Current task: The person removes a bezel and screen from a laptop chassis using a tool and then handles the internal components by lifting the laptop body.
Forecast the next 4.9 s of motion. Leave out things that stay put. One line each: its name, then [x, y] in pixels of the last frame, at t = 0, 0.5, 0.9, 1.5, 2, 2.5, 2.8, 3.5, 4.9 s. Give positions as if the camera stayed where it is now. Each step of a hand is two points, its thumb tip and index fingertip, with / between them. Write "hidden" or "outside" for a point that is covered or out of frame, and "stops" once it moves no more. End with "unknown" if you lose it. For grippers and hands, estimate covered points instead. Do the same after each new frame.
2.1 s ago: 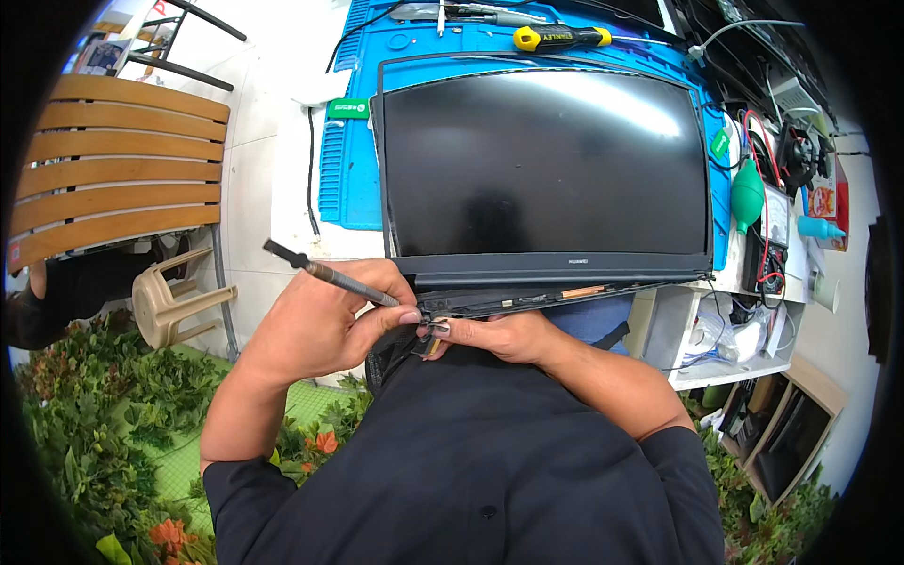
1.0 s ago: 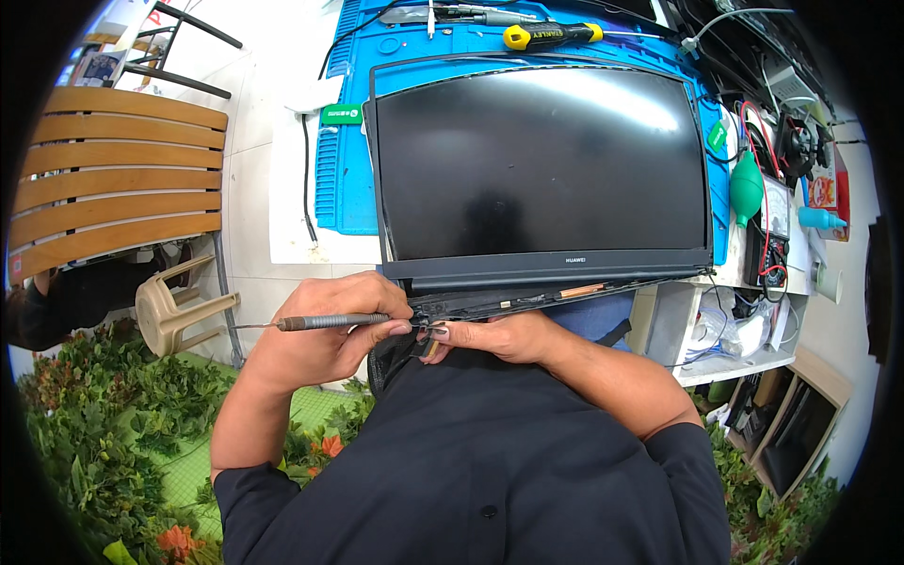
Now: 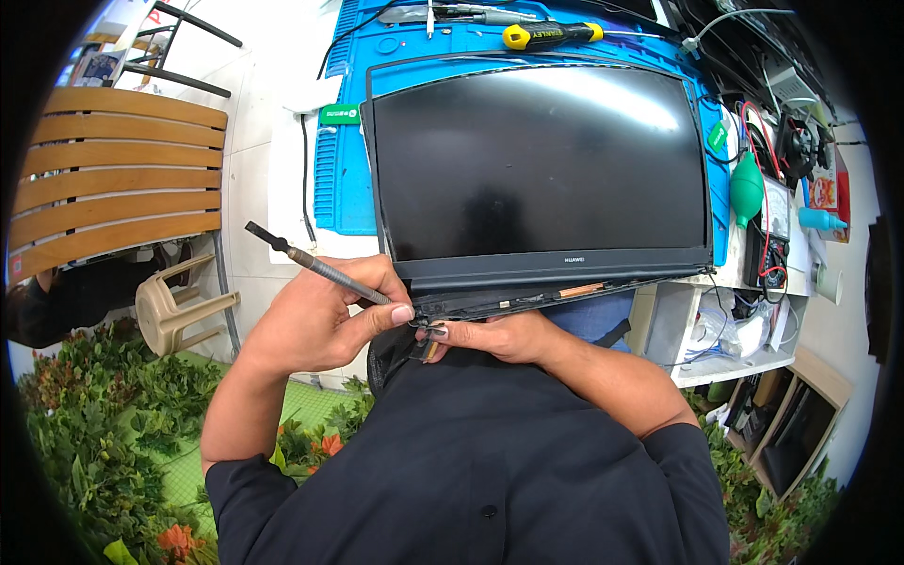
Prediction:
metal pry tool with flat blade: [328, 271] [295, 292] [286, 223] [324, 135] [330, 134] [260, 276] hidden hidden hidden
black screen bezel frame: [562, 261] [562, 261] [562, 261] [566, 250] [599, 251] [682, 121] outside hidden [790, 362]
left hand: [409, 317]/[398, 311] [378, 315]/[367, 313] [324, 270]/[309, 252] [335, 190]/[319, 139] [342, 196]/[329, 137] [311, 95]/[288, 66] outside unknown
right hand: [436, 328]/[420, 327] [436, 331]/[422, 329] [503, 403]/[481, 373] [477, 288]/[479, 278] [524, 286]/[498, 274] [729, 184]/[743, 105] unknown

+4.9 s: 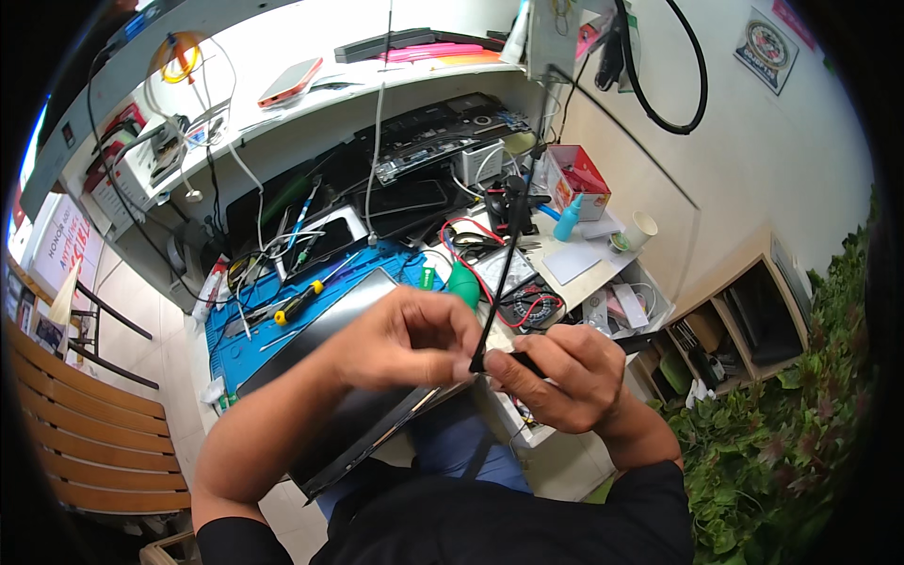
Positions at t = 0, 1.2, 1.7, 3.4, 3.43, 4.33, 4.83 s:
black screen bezel frame: [523, 364] [671, 296] [669, 301] [675, 321] [678, 324] [704, 438] [685, 448]
black-handled cutting pliers: hidden hidden hidden [480, 117] [482, 116] [527, 388] [519, 492]
left hand: [467, 371]/[471, 359] [455, 148]/[450, 139] [474, 157]/[465, 161] [489, 127]/[488, 115] [492, 127]/[489, 114] [539, 382]/[555, 354] [529, 486]/[533, 495]
right hand: [511, 367]/[485, 354] [618, 304]/[627, 276] [621, 310]/[631, 279] [630, 313]/[635, 283] [633, 314]/[639, 283] [727, 370]/[732, 344] [714, 375]/[713, 350]

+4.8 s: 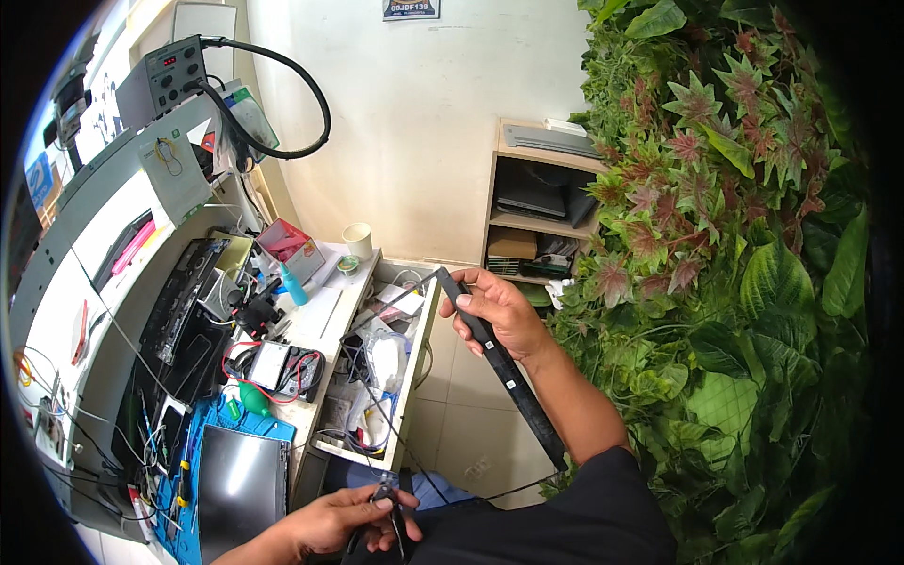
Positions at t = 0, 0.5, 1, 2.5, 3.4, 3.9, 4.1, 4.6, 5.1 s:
black screen bezel frame: [504, 370] [488, 375] [497, 394] [342, 418] [357, 409] [371, 402] [369, 400] [398, 362] [400, 337]
black-handled cutting pliers: [387, 511] [358, 417] [371, 408] [246, 464] [259, 449] [271, 442] [236, 426] [248, 410] [268, 349]
left hand: [385, 503]/[410, 505] [333, 386]/[373, 389] [359, 393]/[390, 375] [262, 471]/[248, 446] [268, 452]/[260, 432] [279, 444]/[272, 419] [252, 428]/[239, 404] [260, 410]/[249, 399] [282, 357]/[269, 341]
right hand: [462, 299]/[448, 280] [434, 308]/[422, 291] [430, 343]/[413, 330] [294, 442]/[293, 450] [308, 436]/[305, 443] [313, 424]/[315, 427] [311, 423]/[320, 425] [332, 380]/[333, 387] [291, 285]/[327, 352]

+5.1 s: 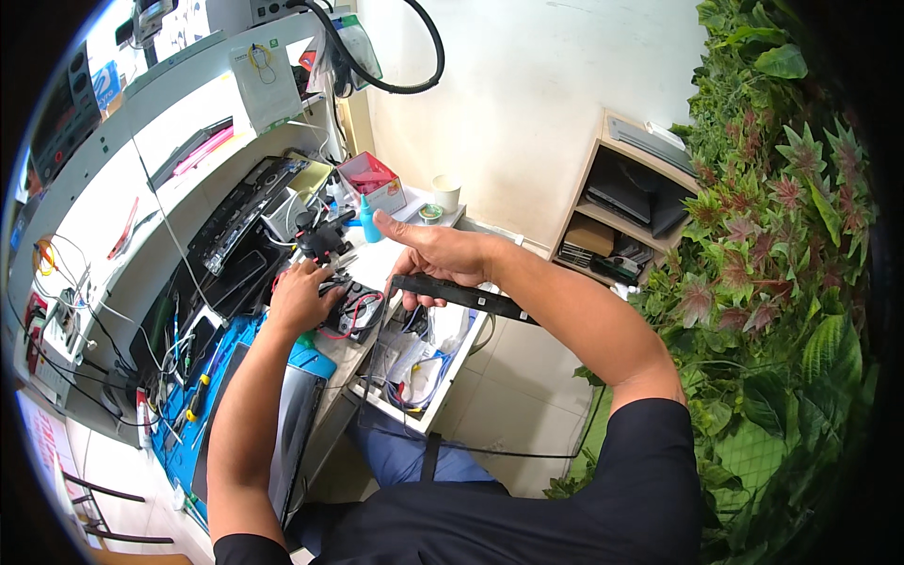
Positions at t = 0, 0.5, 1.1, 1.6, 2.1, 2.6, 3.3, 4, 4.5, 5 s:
black screen bezel frame: [480, 299] [462, 299] [286, 267] [182, 380] [112, 400] [262, 463] [271, 449] [291, 461] [286, 456] [292, 460]
left hand: [341, 291]/[330, 272] [367, 299]/[360, 323] [166, 344]/[176, 353] [136, 467]/[145, 469] unknown
right hand: [379, 217]/[396, 297] [356, 208]/[366, 276] [425, 157]/[425, 235] [283, 292]/[280, 295] [187, 322]/[178, 304] [298, 370]/[285, 359] [304, 361]/[299, 349] [323, 374]/[314, 363] [322, 357]/[316, 347] [324, 358]/[316, 350]

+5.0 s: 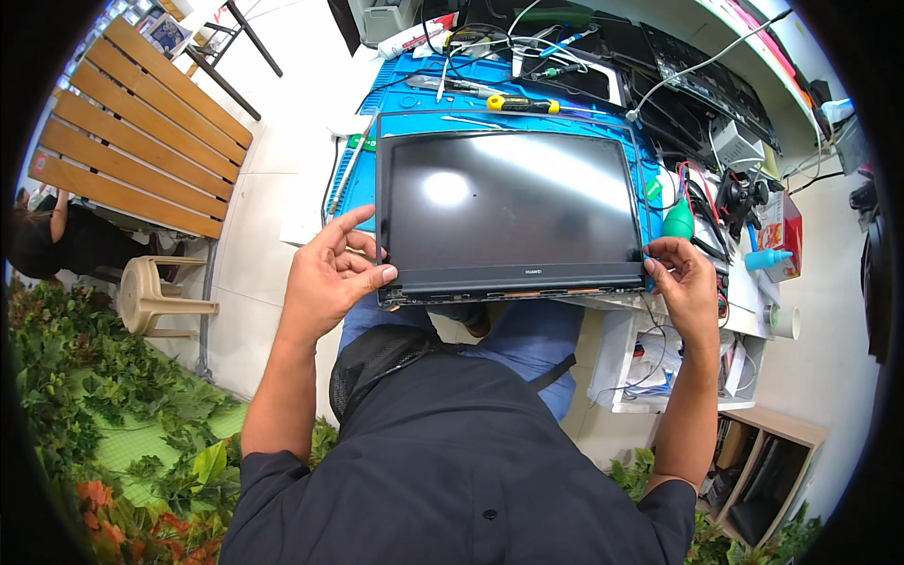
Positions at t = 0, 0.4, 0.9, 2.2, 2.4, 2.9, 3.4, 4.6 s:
left hand: [392, 272]/[371, 211] [388, 283]/[368, 223] [396, 286]/[374, 224] [390, 272]/[375, 225] [389, 273]/[375, 226] [392, 272]/[377, 231] [390, 280]/[389, 277] [389, 277]/[388, 278]
right hand: [649, 264]/[652, 249] [647, 271]/[650, 248] [645, 278]/[650, 244] [648, 271]/[655, 253] [591, 279]/[598, 258] [433, 306]/[429, 296] stops

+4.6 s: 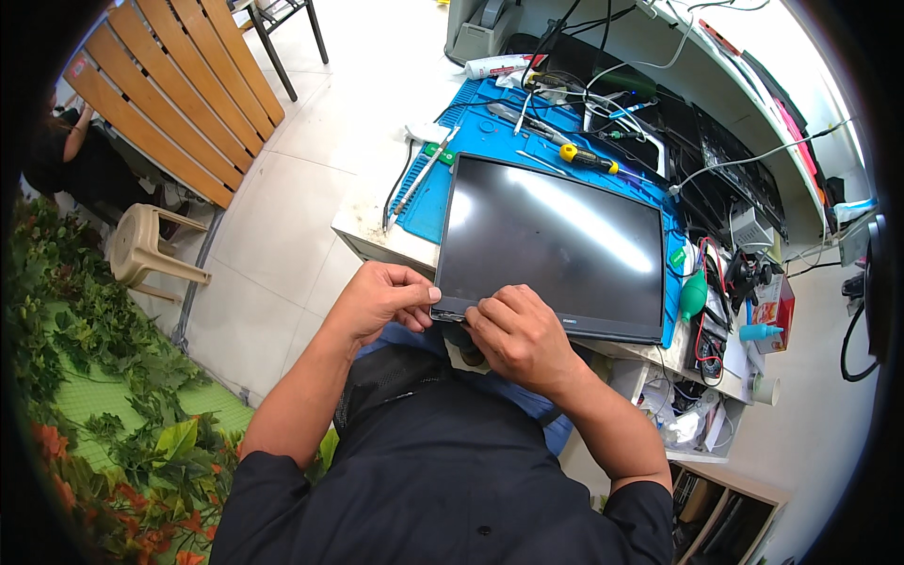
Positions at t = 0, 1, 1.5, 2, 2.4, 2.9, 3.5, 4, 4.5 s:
black screen bezel frame: [565, 322] [566, 322] [565, 321] [568, 326] [569, 332] [573, 343] [576, 347] [576, 349] [572, 340]
laptop screen panel with lid: [555, 247] [556, 248] [556, 249] [556, 252] [556, 258] [557, 271] [556, 277] [557, 278] [555, 265]
left hand: [437, 291]/[433, 292] [438, 275]/[435, 283] [437, 283]/[434, 287] [440, 268]/[438, 281] [439, 271]/[437, 279] [441, 275]/[440, 281] [440, 270]/[438, 284] [445, 310]/[440, 315] [444, 332]/[437, 321]
right hand: [477, 327]/[476, 316] [478, 330]/[475, 316] [478, 329]/[474, 316] [480, 339]/[474, 325] [484, 352]/[477, 333] [490, 367]/[483, 354] [492, 379]/[488, 363] [491, 379]/[487, 364] [486, 364]/[483, 345]

